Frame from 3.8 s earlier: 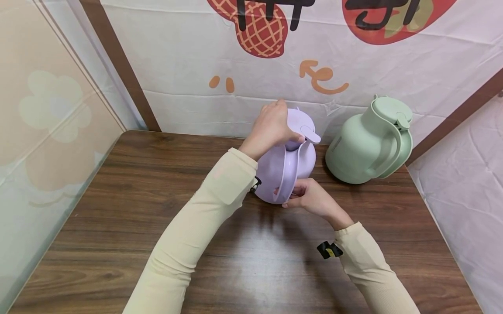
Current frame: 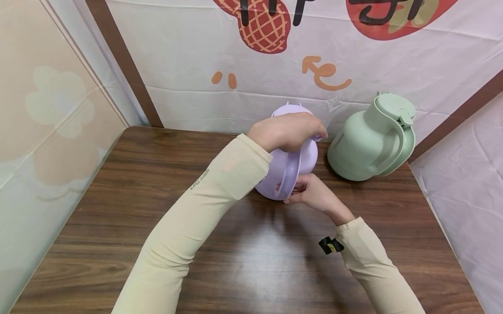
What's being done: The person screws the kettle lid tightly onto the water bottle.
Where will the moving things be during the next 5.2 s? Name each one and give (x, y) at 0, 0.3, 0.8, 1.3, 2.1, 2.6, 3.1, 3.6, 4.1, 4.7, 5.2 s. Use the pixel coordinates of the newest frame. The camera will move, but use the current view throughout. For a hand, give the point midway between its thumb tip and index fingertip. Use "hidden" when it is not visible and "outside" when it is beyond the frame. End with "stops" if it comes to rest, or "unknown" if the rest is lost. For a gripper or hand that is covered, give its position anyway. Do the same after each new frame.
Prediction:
left hand: (298, 143) (298, 143) (297, 140) (294, 139) (294, 139) (291, 138) (290, 138) (290, 136) (287, 135) stops

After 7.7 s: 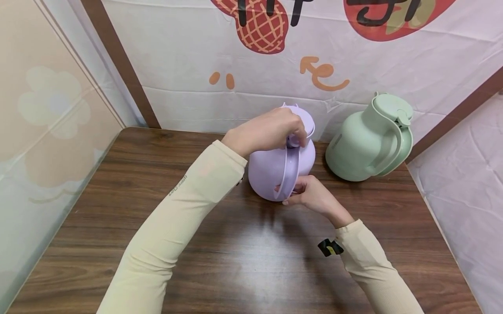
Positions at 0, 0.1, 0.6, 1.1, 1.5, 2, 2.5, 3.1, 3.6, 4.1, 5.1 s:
left hand: (283, 143) (282, 143) (283, 143) (281, 147) (269, 146) (239, 171) (230, 204) (231, 218) stops
right hand: (270, 197) (270, 197) (269, 196) (270, 195) (270, 194) (271, 196) (269, 196) (268, 195) (268, 193) (273, 192) (281, 188)

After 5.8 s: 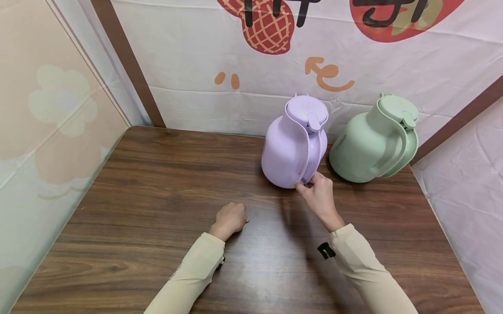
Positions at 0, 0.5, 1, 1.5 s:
purple thermos jug: (295, 147) (302, 141) (308, 136) (312, 133)
purple jug lid: (307, 111) (315, 105) (323, 100) (327, 97)
right hand: (288, 179) (293, 171) (299, 164) (301, 159)

